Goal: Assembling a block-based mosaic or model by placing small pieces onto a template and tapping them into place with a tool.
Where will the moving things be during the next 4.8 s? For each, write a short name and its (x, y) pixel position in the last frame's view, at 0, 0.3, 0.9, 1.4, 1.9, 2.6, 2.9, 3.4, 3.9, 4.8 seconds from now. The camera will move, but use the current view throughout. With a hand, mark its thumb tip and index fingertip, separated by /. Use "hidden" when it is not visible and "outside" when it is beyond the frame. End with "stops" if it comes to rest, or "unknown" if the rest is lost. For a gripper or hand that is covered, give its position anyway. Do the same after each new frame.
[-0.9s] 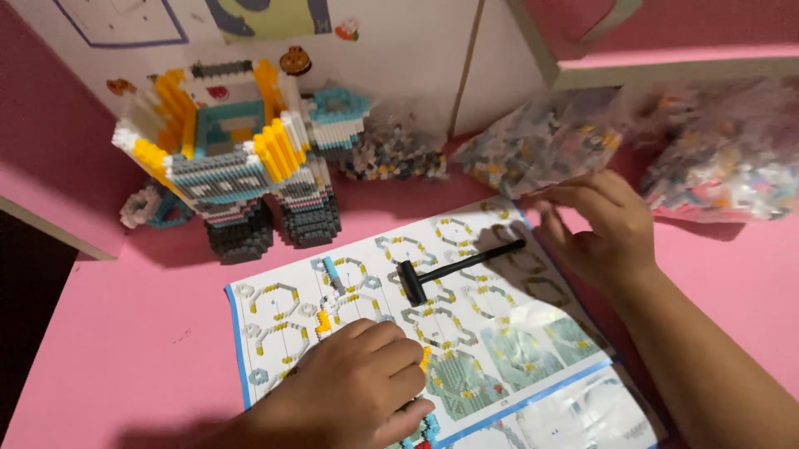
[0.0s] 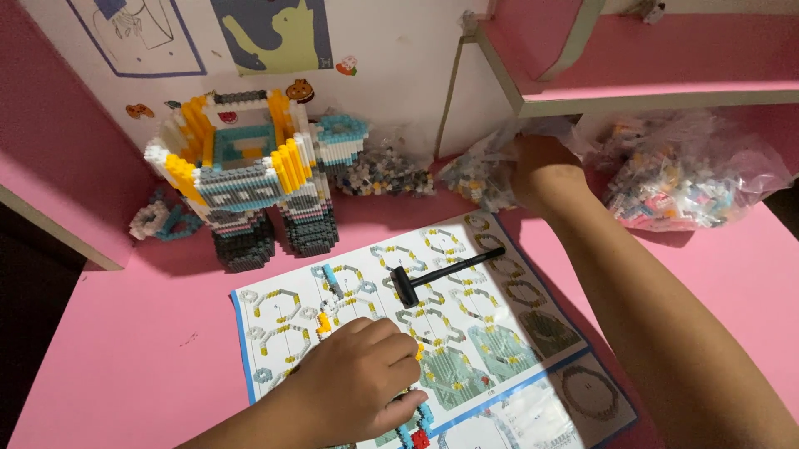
curved multicolored block assembly: (325, 323) (337, 321) (355, 304) (361, 290) (363, 287) (362, 289) (398, 287) (411, 290) stops
tiny white block: hidden hidden (559, 176) (493, 241) (428, 306) (427, 363) (428, 373) (428, 384) stops
left hand: (424, 396)/(403, 380) (430, 406)/(399, 402) (419, 396)/(423, 389) (413, 389)/(387, 364) (411, 382)/(388, 378) (394, 387)/(397, 367) (389, 384)/(397, 383) (388, 388)/(397, 385) (398, 396)/(396, 383) (393, 398)/(395, 385)
right hand: (506, 165)/(514, 156) (517, 165)/(507, 154) (545, 166)/(546, 159) (457, 294)/(453, 291) (439, 317)/(435, 307) (440, 363)/(429, 360) (441, 368)/(434, 368) (441, 382)/(436, 381) (439, 380)/(431, 381) (435, 379)/(427, 382)

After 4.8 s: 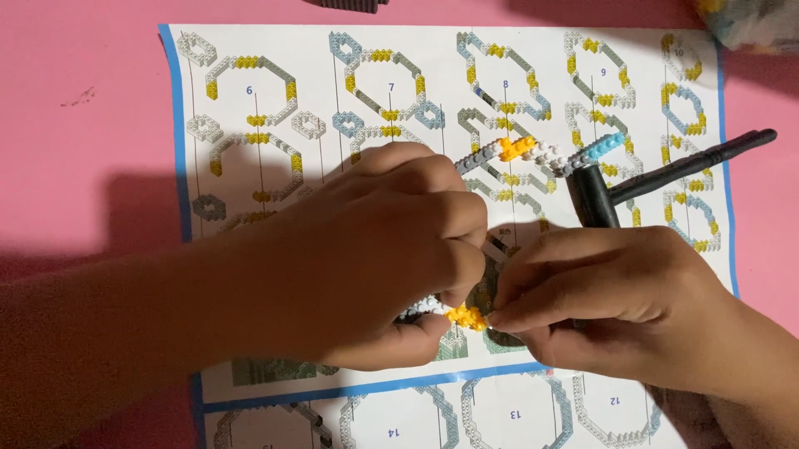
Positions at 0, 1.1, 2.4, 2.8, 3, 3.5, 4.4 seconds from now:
small black toy hammer: (649, 181) (649, 181) (625, 245) (680, 233) (643, 244) (653, 236) (696, 256)
curved multicolored block assembly: (516, 148) (514, 147) (422, 95) stops
tiny white block: (488, 324) (496, 316) (485, 252) stops
left hand: (422, 315)/(431, 299) (430, 313)/(431, 287) (451, 291)/(418, 269) (453, 293)/(422, 270) (452, 292)/(422, 267) (452, 294)/(424, 270) (449, 290)/(416, 274)
right hand: (513, 332)/(496, 329) (550, 347)/(523, 297) (700, 223)/(675, 228) (715, 217)/(694, 223) (715, 217)/(693, 224) (714, 217)/(687, 220) (723, 222)/(699, 214)

